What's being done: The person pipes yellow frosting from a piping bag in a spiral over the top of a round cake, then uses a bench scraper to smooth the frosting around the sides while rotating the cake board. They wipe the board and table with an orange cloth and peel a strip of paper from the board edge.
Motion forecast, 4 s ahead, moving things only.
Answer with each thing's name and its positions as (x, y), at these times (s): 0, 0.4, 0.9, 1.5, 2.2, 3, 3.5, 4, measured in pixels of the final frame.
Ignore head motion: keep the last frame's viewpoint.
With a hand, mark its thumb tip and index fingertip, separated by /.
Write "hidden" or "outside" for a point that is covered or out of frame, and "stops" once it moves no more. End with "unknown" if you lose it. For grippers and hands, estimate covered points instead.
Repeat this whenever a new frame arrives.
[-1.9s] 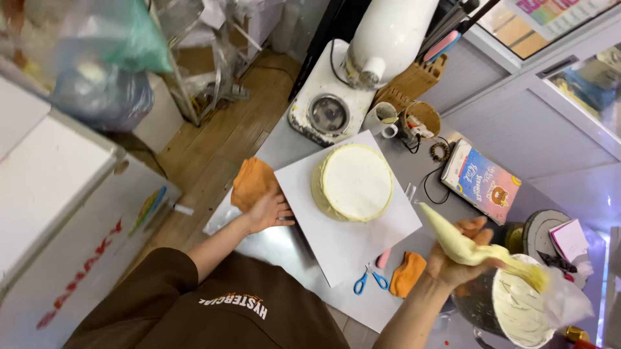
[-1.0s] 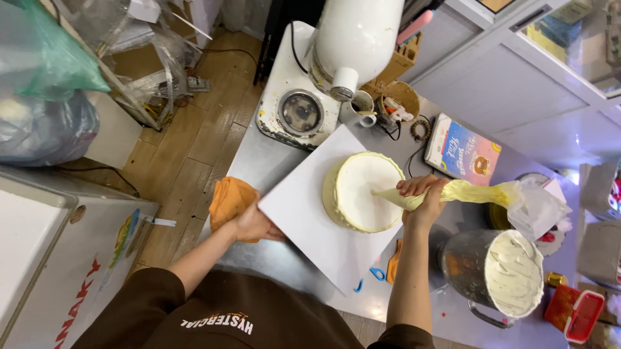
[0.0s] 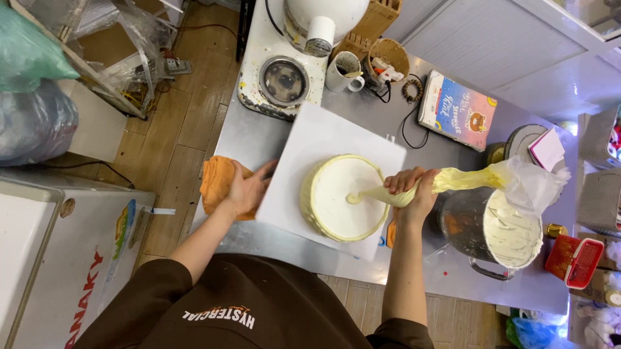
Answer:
piping bag of yellow frosting: (448, 180) (425, 161) (445, 157) (470, 184) (438, 156) (470, 187) (457, 185) (449, 163)
round frosted cake on square white board: (340, 194) (326, 181) (339, 169) (354, 188) (326, 175) (356, 182) (336, 189) (333, 171)
left hand: (230, 158)/(277, 162) (222, 167)/(269, 166) (236, 164)/(275, 177) (227, 152)/(277, 157) (214, 162)/(261, 164) (223, 166)/(270, 169) (223, 169)/(269, 174) (215, 173)/(259, 176)
right hand: (439, 170)/(411, 188) (415, 151)/(391, 170) (437, 146)/(412, 164) (463, 172)/(434, 189) (429, 145)/(405, 163) (465, 175)/(436, 190) (446, 175)/(420, 189) (439, 153)/(415, 167)

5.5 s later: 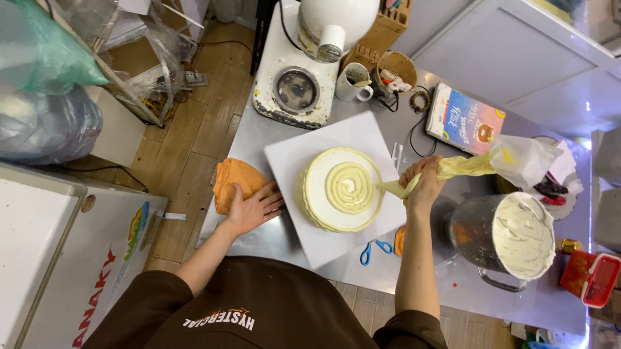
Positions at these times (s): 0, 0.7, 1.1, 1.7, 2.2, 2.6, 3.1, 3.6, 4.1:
piping bag of yellow frosting: (452, 168) (447, 112) (449, 100) (330, 169) (294, 191) (223, 198) (249, 214) (368, 224) (466, 201)
round frosted cake on square white board: (340, 190) (348, 163) (362, 174) (373, 183) stops
left hand: (233, 180)/(275, 183) (230, 179)/(272, 181) (241, 177)/(283, 182) (306, 186)/(302, 137) (312, 236)/(307, 183) (304, 199)/(297, 189) (332, 242)/(313, 251) (358, 312)/(385, 278) (292, 204)/(282, 173)
right hand: (439, 156)/(422, 170) (429, 102)/(415, 121) (427, 93)/(415, 109) (324, 181)/(305, 177) (293, 183)/(289, 170) (251, 200)/(243, 187) (230, 193)/(212, 172) (345, 200)/(330, 194) (448, 165)/(420, 172)

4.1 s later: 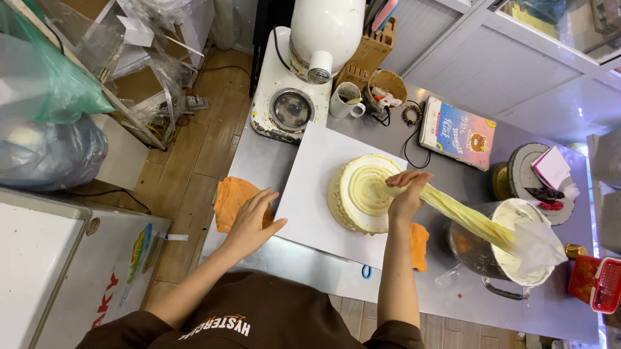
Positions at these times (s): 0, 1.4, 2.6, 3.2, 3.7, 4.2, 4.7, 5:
piping bag of yellow frosting: (451, 208) (454, 238) (472, 229) (456, 211) (454, 212) (431, 222) (455, 226) (462, 233)
round frosted cake on square white board: (359, 194) (337, 201) (358, 192) (337, 196) (330, 185) (335, 182) (350, 181) (358, 186)
left hand: (284, 221)/(274, 192) (213, 172)/(261, 165) (212, 177)/(258, 171) (214, 178)/(259, 171) (230, 184)/(275, 189) (259, 199)/(299, 213) (214, 178)/(262, 171) (212, 177)/(260, 172)
right hand: (430, 175)/(406, 183) (438, 206)/(411, 218) (448, 199)/(427, 216) (426, 182)/(411, 202) (446, 188)/(432, 187) (422, 194)/(393, 202) (450, 195)/(423, 200) (455, 200)/(429, 204)

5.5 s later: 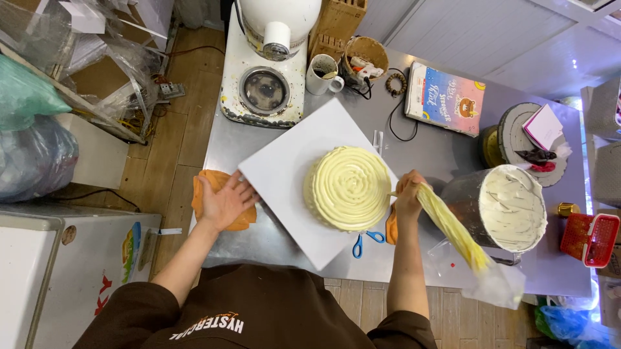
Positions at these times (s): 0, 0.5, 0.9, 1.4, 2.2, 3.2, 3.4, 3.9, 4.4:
piping bag of yellow frosting: (446, 221) hidden (335, 305) outside (207, 298) (253, 237) (268, 235) (311, 232) (292, 197)
round frosted cake on square white board: (342, 187) (324, 196) (324, 196) (324, 196) (324, 196) (338, 185) stops
left hand: (194, 177)/(244, 168) (252, 175)/(240, 152) (364, 206)/(381, 178) (363, 278)/(354, 277) (397, 331)/(423, 310) (273, 199)/(288, 207) (270, 199)/(285, 208) (254, 184)/(274, 194) (242, 177)/(267, 185)
right hand: (417, 175)/(405, 189) (391, 171)/(368, 194) (328, 201)/(328, 173) (296, 206)/(274, 179) (316, 203)/(305, 213) (343, 215)/(346, 227) (354, 219)/(356, 237) (379, 222)/(380, 235) (388, 199)/(390, 207)

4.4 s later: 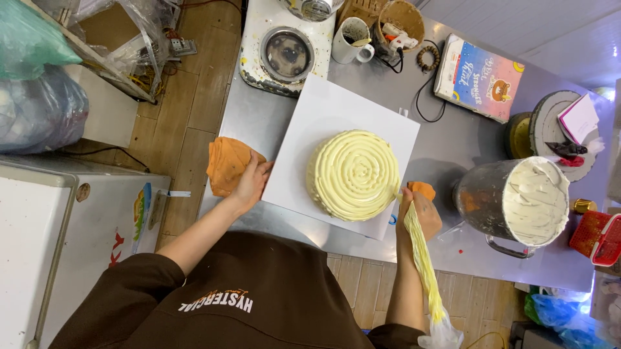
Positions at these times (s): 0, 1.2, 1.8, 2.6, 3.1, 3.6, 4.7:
piping bag of yellow frosting: (421, 252) (417, 251) (522, 173) (453, 186) stops
round frosted cake on square white board: (349, 172) (357, 167) (360, 153) (369, 132) (336, 138) (327, 122) (326, 131)
metal icing spatula with pink handle: hidden hidden hidden hidden (465, 210) (458, 218) (385, 188)
left hand: (252, 151)/(276, 161) (257, 163)/(280, 171) (244, 166)/(264, 164) (264, 176)/(244, 154) (252, 168)/(246, 159) (268, 176)/(270, 169) (258, 201)/(273, 189)
right hand: (407, 188)/(408, 196) (403, 179)/(409, 192) (442, 196)/(431, 192) (398, 187)/(398, 187) (430, 229)/(454, 212) (427, 262)/(450, 245) (407, 223)/(403, 203)

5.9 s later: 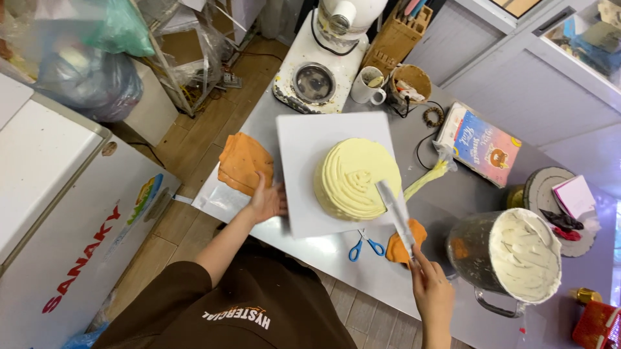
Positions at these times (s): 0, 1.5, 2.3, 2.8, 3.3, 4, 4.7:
round frosted cake on square white board: (350, 178) (345, 177) (360, 173) (350, 152) (344, 177) (363, 174) (368, 183)
metal icing spatula with pink handle: (400, 223) (356, 213) (400, 213) (376, 182) (361, 215) (390, 210) (343, 175)
left hand: (253, 165)/(293, 177) (242, 179)/(290, 193) (277, 182)/(308, 193) (273, 180)/(302, 189) (257, 171)/(297, 183) (258, 188)/(300, 200) (282, 184)/(286, 178)
right hand: (412, 265)/(415, 247) (377, 250)/(377, 234) (405, 254)/(411, 240) (386, 221)/(389, 204) (375, 259)/(377, 241) (398, 251)/(404, 236) (343, 178)/(343, 178)

